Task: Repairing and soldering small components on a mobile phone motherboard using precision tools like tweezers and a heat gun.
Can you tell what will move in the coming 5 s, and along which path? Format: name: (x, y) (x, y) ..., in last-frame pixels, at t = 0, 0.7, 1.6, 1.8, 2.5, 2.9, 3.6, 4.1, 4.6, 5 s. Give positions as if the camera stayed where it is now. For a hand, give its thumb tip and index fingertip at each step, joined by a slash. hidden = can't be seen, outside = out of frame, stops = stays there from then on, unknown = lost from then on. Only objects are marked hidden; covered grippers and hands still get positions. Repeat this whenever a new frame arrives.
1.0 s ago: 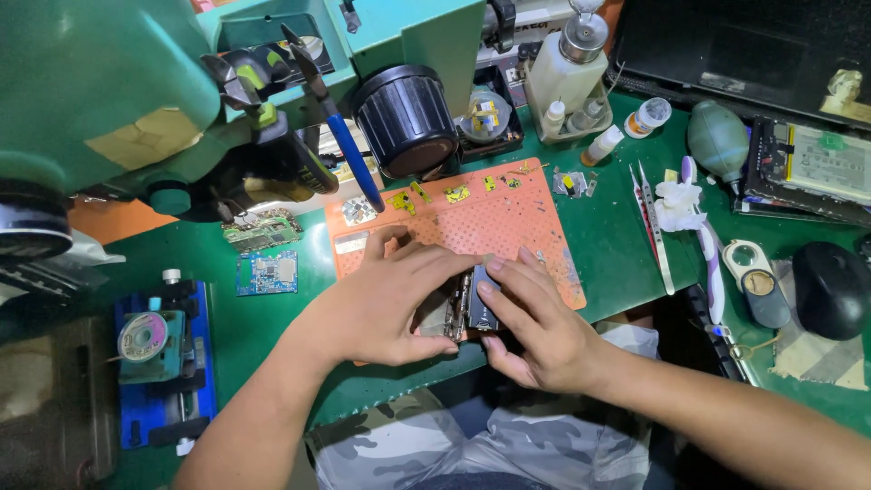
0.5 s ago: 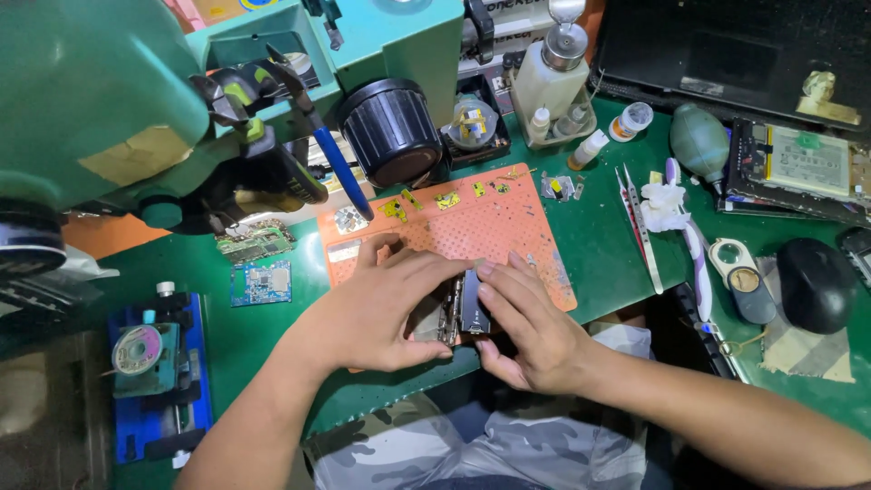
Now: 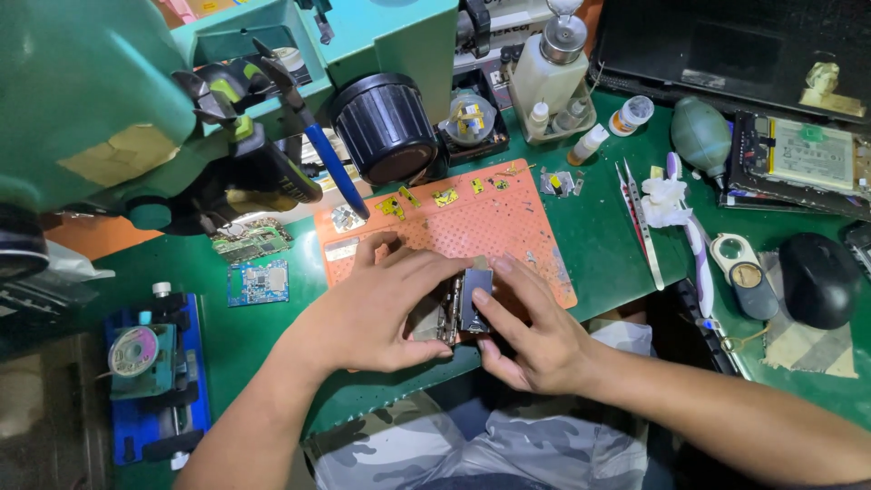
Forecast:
small black cooling fan: (476, 301) (475, 301) (474, 302) (474, 302) (473, 303) (471, 302) (490, 289) (491, 290) (492, 292) (491, 301)
left hand: (455, 353)/(471, 263) (455, 353)/(469, 264) (451, 355)/(471, 263) (452, 354)/(469, 263) (453, 353)/(469, 264) (453, 352)/(469, 265) (449, 350)/(459, 259) (452, 353)/(472, 273) (446, 359)/(467, 291) (445, 362)/(469, 296)
right hand: (484, 340)/(479, 299) (481, 342)/(471, 297) (484, 341)/(494, 306) (481, 345)/(486, 312) (480, 344)/(473, 306) (478, 345)/(471, 307) (506, 317)/(503, 270) (500, 327)/(497, 267) (502, 330)/(499, 272) (505, 323)/(499, 281)

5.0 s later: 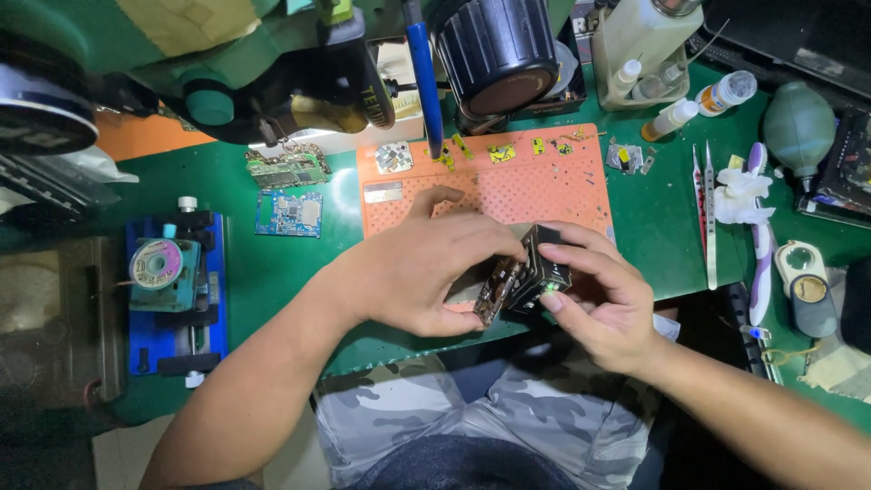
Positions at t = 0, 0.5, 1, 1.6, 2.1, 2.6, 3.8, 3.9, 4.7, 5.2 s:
phone motherboard: (498, 291) (504, 287) (484, 253) (492, 231) (482, 224) (511, 232) (520, 254) (520, 254) (515, 288) (514, 292)
small black cooling fan: (540, 269) (547, 275) (622, 259) (783, 159) (748, 122) (737, 127) stops
left hand: (480, 325)/(518, 260) (489, 332)/(526, 245) (456, 278)/(496, 197) (485, 244)/(485, 199) (492, 214)/(490, 173) (507, 252)/(505, 186) (518, 276)/(520, 211) (520, 277)/(521, 212) (503, 274)/(509, 301) (504, 276)/(505, 303)
right hand: (546, 294)/(549, 250) (562, 307)/(563, 260) (634, 265)/(605, 203) (763, 163)/(796, 108) (714, 132)/(767, 90) (568, 273)/(610, 180) (527, 312)/(552, 224) (528, 310)/(554, 225) (555, 299)/(556, 287) (549, 296)/(560, 288)

